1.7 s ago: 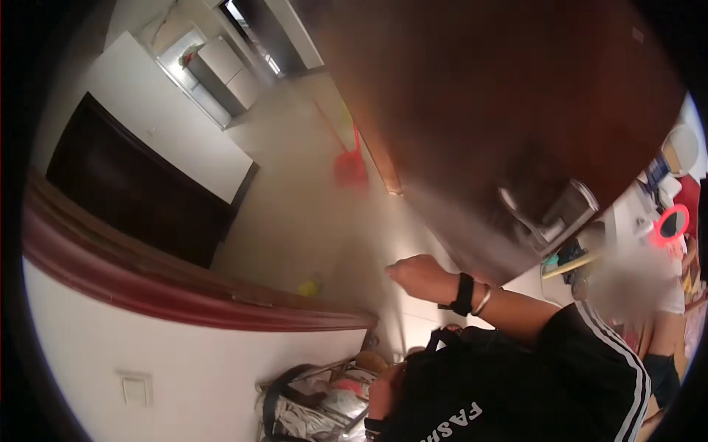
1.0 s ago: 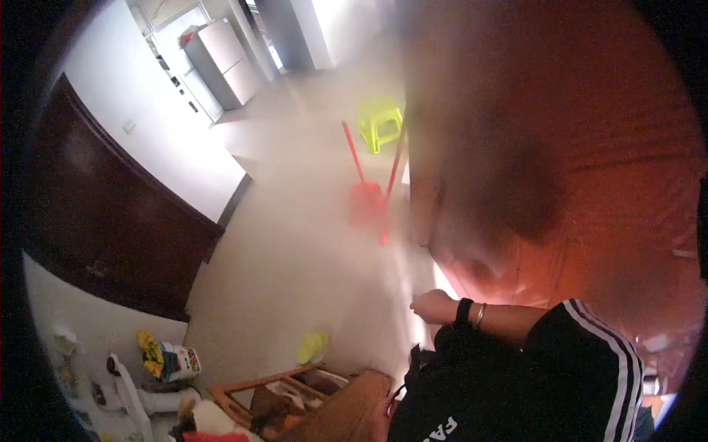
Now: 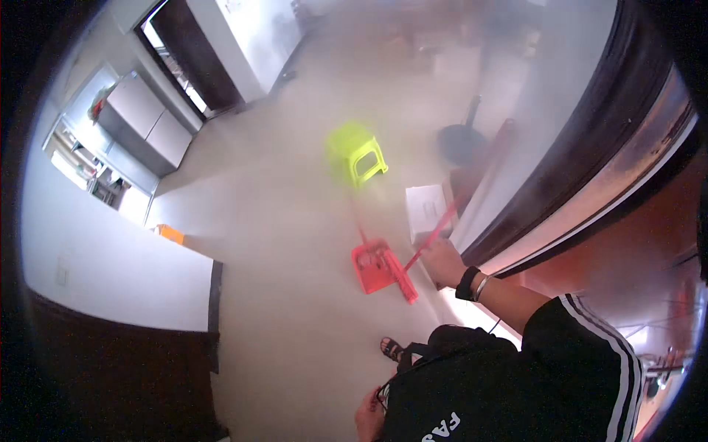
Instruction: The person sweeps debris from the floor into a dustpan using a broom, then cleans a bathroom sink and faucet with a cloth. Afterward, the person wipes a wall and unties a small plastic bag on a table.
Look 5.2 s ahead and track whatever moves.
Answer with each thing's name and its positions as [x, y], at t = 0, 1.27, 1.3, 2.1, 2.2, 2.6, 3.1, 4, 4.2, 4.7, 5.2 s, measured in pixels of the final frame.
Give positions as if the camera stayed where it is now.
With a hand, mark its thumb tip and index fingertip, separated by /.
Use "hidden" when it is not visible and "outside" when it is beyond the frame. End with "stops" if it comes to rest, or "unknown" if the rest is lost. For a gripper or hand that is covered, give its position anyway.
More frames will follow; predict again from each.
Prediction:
red broom: [434, 236] [439, 296] [440, 301] [403, 355] [403, 358] [411, 335] [408, 314] [456, 376] [473, 368] [393, 351] [463, 397]
red long-handled dustpan: [373, 263] [373, 263] [373, 263] [375, 261] [374, 262] [348, 252] [329, 264] [352, 265] [356, 272] [363, 287] [365, 287]
left hand: [380, 400]/[377, 388] [327, 252]/[333, 233] [330, 248]/[337, 227] [355, 220]/[355, 222] [341, 218]/[342, 220] [283, 226]/[284, 225] [273, 238]/[274, 236] [287, 237]/[288, 236] [292, 247]/[293, 245] [315, 263]/[315, 260] [313, 261]/[313, 259]
right hand: [427, 260]/[428, 259] [450, 295]/[453, 298] [452, 305]/[454, 308] [392, 405]/[396, 410] [390, 406]/[394, 412] [408, 375]/[411, 384] [403, 327]/[408, 323] [434, 398]/[433, 400] [457, 383]/[454, 386] [389, 387]/[393, 384] [441, 418]/[437, 421]

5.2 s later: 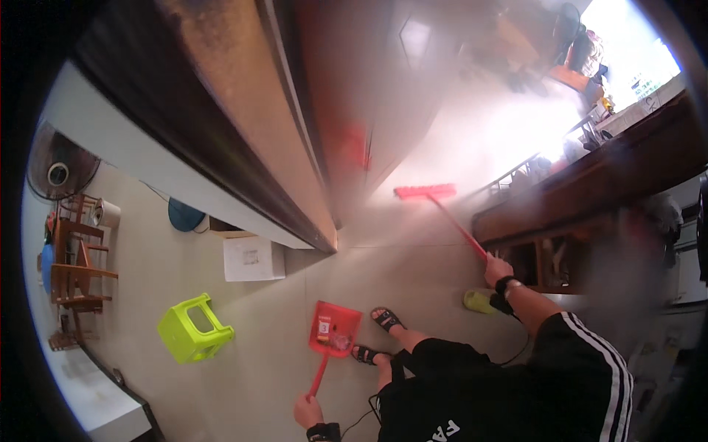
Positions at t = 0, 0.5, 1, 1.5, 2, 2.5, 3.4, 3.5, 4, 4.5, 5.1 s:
red broom: [461, 229] [440, 207] [455, 250] [456, 266] [439, 297] [433, 329] [423, 301] [419, 301] [418, 300] [389, 287] [416, 308]
red long-handled dustpan: [334, 331] [336, 327] [335, 332] [336, 337] [335, 342] [327, 354] [318, 368] [315, 367] [313, 360] [313, 362] [320, 360]
left hand: [311, 399]/[308, 397] [308, 402]/[305, 400] [309, 396]/[306, 396] [314, 394]/[310, 393] [313, 386]/[310, 387] [317, 383]/[312, 383] [322, 380]/[317, 382] stops
right hand: [488, 259]/[489, 261] [459, 223]/[463, 234] [481, 269]/[481, 264] [491, 290]/[490, 288] [464, 312]/[466, 308] [467, 332]/[462, 327] [437, 299]/[440, 298] [435, 299]/[438, 297] [435, 297]/[437, 295] [425, 289]/[412, 278] [461, 312]/[447, 302]

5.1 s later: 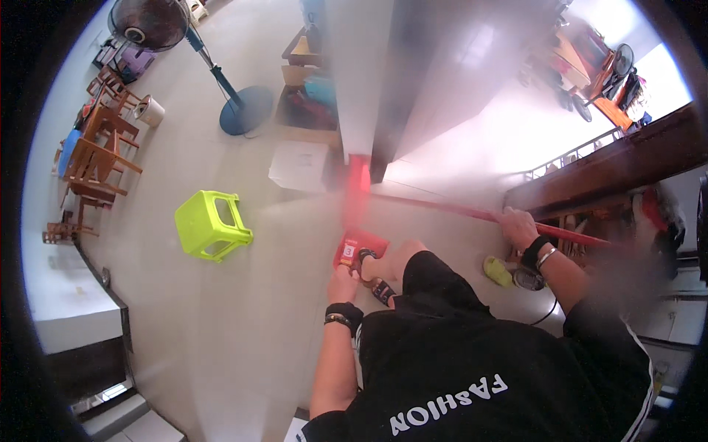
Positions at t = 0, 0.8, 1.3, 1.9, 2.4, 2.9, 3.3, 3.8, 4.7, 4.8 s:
red broom: [465, 211] [475, 235] [490, 228] [482, 187] [461, 252] [481, 234] [447, 271] [430, 231] [419, 272] [418, 286]
red long-handled dustpan: [356, 251] [360, 253] [367, 249] [386, 231] [384, 236] [387, 237] [377, 248] [361, 259] [354, 266] [355, 264]
left hand: [355, 270]/[348, 273] [349, 271]/[342, 273] [349, 276]/[343, 275] [350, 277]/[345, 271] [344, 267]/[340, 263] [354, 271]/[348, 270] [342, 281]/[336, 279] [328, 296]/[324, 295] [322, 301]/[316, 301] [321, 301]/[316, 300]
right hand: [504, 223]/[492, 212] [526, 271]/[523, 263] [521, 266]/[517, 264] [497, 211]/[494, 214] [495, 280]/[485, 276] [507, 267]/[501, 264] [484, 290]/[472, 285] [456, 248]/[451, 246] [456, 288]/[449, 285] [459, 295]/[446, 291]

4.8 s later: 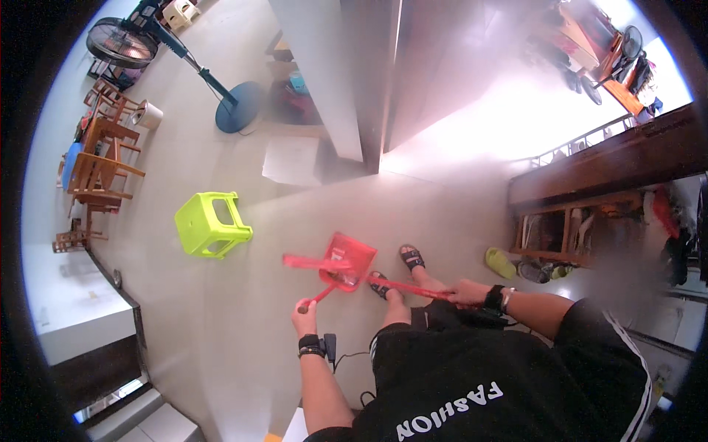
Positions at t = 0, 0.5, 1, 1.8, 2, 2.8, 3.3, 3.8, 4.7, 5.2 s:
red broom: [407, 288] [431, 248] [374, 293] [325, 214] [310, 197] [263, 210] [220, 180] [225, 184] [172, 162] [173, 175]
red long-handled dustpan: [346, 264] [333, 279] [326, 281] [276, 304] [266, 313] [245, 324] [183, 309] [144, 279] [139, 187] [139, 167]
left hand: [312, 302]/[308, 300] [301, 324]/[298, 322] [297, 325]/[295, 324] [263, 369]/[266, 370] [255, 380]/[259, 382] [221, 390]/[227, 392] [162, 361]/[165, 363] [125, 319]/[128, 322] [105, 208]/[106, 208] [106, 179]/[107, 180]
right hand: [449, 299]/[437, 294] [465, 277]/[459, 269] [445, 295]/[434, 288] [374, 225]/[369, 221] [348, 207]/[343, 204] [271, 215]/[271, 213] [227, 192]/[232, 188] [227, 198]/[231, 199] [171, 176]/[175, 175] [167, 197]/[171, 197]

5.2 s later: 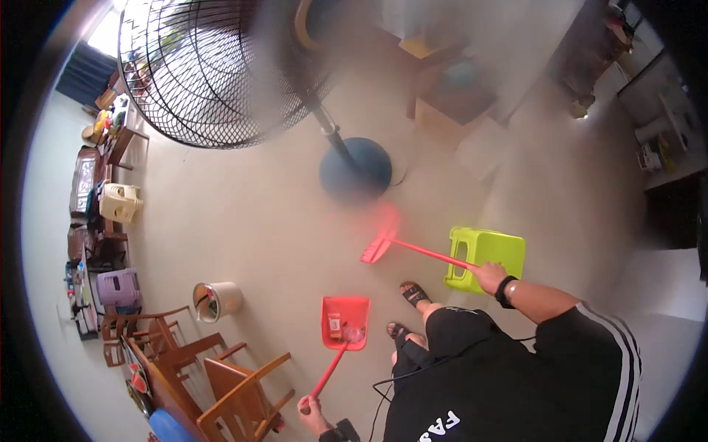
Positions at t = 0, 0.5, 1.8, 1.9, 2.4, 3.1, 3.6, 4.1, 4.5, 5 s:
red broom: [440, 256] [433, 256] [407, 294] [422, 280] [368, 267] [361, 276] [339, 318] [325, 251] [273, 241] [240, 251]
red long-handled dustpan: [345, 325] [352, 299] [353, 275] [351, 275] [320, 302] [319, 305] [313, 309] [291, 310] [267, 319] [260, 321]
left hand: [309, 396]/[309, 397] [303, 348]/[300, 346] [324, 291]/[320, 291] [318, 306]/[315, 305] [292, 335]/[291, 336] [302, 333]/[300, 332] [304, 331]/[302, 331] [281, 350]/[282, 351] [274, 361]/[275, 363] [275, 365]/[278, 368]
right hand: [476, 271]/[472, 269] [453, 277]/[455, 281] [449, 324]/[440, 310] [454, 307]/[447, 291] [391, 284]/[386, 274] [407, 301]/[400, 291] [398, 332]/[388, 321] [374, 269]/[364, 260] [305, 234]/[292, 234] [248, 240]/[254, 238]

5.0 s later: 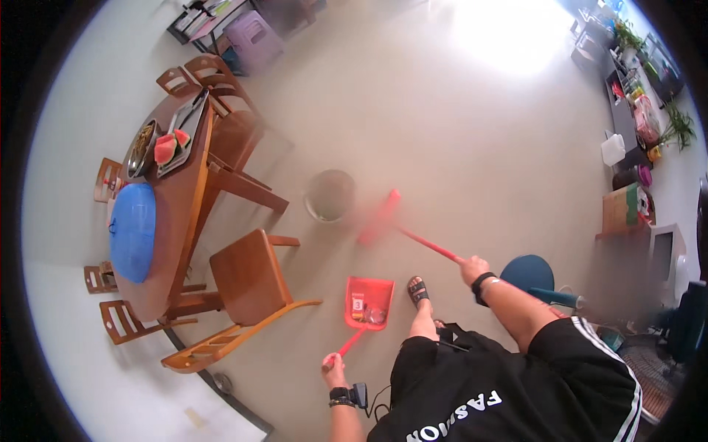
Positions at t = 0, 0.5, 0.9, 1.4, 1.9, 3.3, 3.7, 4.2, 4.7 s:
red broom: [437, 249] [481, 232] [484, 193] [529, 114] [447, 104] [540, 182] [521, 198] [514, 190] [498, 203]
red long-handled dustpan: [368, 306] [364, 302] [377, 306] [407, 238] [416, 163] [440, 174] [437, 181] stops
left hand: [336, 353]/[334, 354] [341, 356]/[339, 359] [358, 370]/[354, 374] [375, 305]/[372, 313] [395, 235]/[390, 243] [417, 204]/[412, 206] [427, 195]/[421, 196] stops
right hand: [459, 262]/[459, 263] [516, 245]/[501, 236] [493, 194]/[490, 195] [537, 114]/[533, 117] [455, 108]/[447, 109] [554, 191]/[548, 192] [532, 208]/[528, 203] [543, 208]/[535, 205] [536, 219]/[524, 215]

